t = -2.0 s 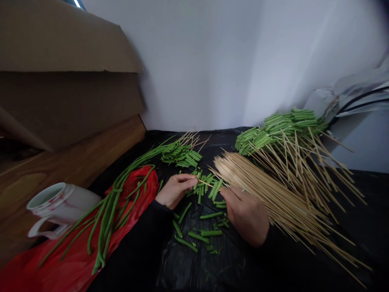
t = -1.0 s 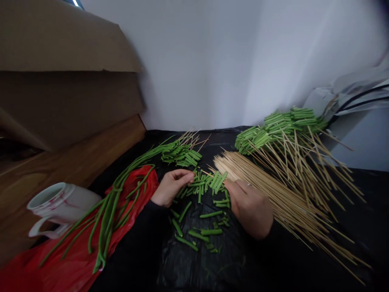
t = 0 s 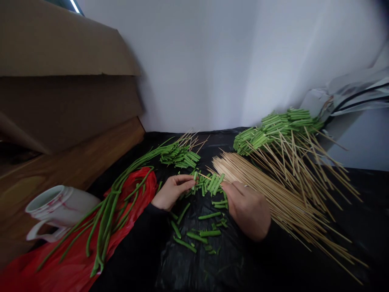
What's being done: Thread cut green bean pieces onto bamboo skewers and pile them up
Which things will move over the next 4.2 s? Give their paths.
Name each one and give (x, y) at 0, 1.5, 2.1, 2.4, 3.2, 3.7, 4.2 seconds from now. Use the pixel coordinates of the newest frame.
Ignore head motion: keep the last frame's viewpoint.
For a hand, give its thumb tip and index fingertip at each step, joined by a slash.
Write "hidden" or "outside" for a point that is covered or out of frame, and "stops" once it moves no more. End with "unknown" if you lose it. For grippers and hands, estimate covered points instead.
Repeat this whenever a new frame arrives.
cut green bean piece: (195, 178) (195, 180) (198, 180) (201, 181) (212, 177) (212, 177) hidden
left hand: (198, 183)/(198, 180) (197, 181)/(198, 180) (200, 182)/(199, 182) (203, 183)/(202, 184) (210, 196)/(200, 193) (192, 182)/(192, 184) (197, 181)/(191, 182)
right hand: (229, 191)/(221, 186) (224, 195)/(218, 193) (225, 196)/(218, 194) (224, 196)/(218, 194) (231, 188)/(224, 184) (232, 187)/(224, 182) (230, 190)/(223, 185)

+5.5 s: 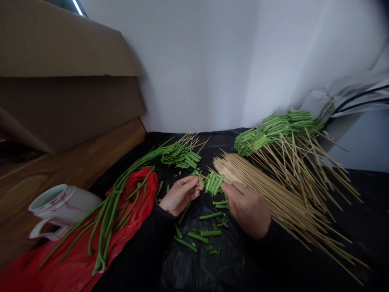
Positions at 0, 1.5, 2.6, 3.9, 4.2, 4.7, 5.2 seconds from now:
left hand: (201, 179)/(202, 181) (199, 180)/(199, 176) (201, 183)/(200, 183) (202, 179)/(204, 186) (207, 188)/(206, 184) (190, 177)/(190, 180) (183, 189)/(184, 185)

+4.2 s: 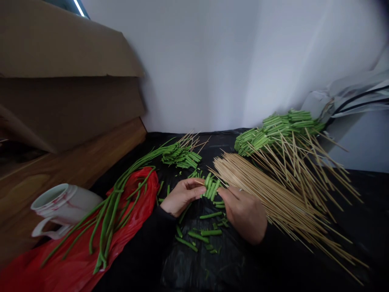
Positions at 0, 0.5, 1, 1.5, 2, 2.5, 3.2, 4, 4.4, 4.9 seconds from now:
cut green bean piece: hidden hidden (182, 187) (186, 179) (192, 179) (192, 181) (196, 181) stops
left hand: (207, 188)/(206, 184) (191, 176)/(191, 180) (183, 189)/(184, 185) (186, 180)/(184, 179) (192, 178)/(194, 171) (194, 179)/(192, 174) (198, 182)/(197, 178) (197, 180)/(197, 178) (198, 181)/(197, 178) (198, 183)/(197, 181)

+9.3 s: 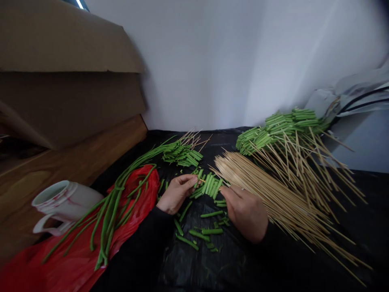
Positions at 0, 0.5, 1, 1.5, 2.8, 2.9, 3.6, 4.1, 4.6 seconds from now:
cut green bean piece: hidden hidden hidden hidden (191, 178) (193, 179) (194, 179) (196, 179) (198, 182)
left hand: (200, 179)/(199, 178) (201, 182)/(202, 183) (203, 184)/(202, 186) (205, 185)/(203, 184) (194, 176)/(194, 173) (196, 178)/(197, 173) (196, 180)/(194, 175) (198, 180)/(196, 178) (200, 184)/(199, 185)

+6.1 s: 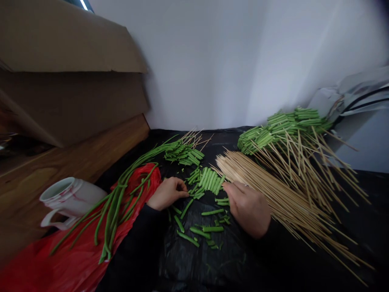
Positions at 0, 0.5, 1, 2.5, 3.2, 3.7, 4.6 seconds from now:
bamboo skewer with green bean pieces: (211, 181) (210, 182) (209, 184) (208, 188) (209, 188) (182, 157) (184, 149)
cut green bean piece: (188, 193) (195, 176) (195, 177) (199, 183) (199, 188) hidden hidden
left hand: (190, 195)/(187, 195) (196, 177)/(195, 175) (196, 178)/(196, 175) (199, 184)/(196, 181) (202, 188)/(200, 187) (179, 161)/(174, 163) (183, 149)/(173, 149)
right hand: (232, 190)/(223, 186) (229, 192)/(221, 189) (228, 193)/(220, 189) (227, 197)/(219, 194) (226, 191)/(220, 185) (230, 188)/(219, 179) (273, 164)/(271, 166)

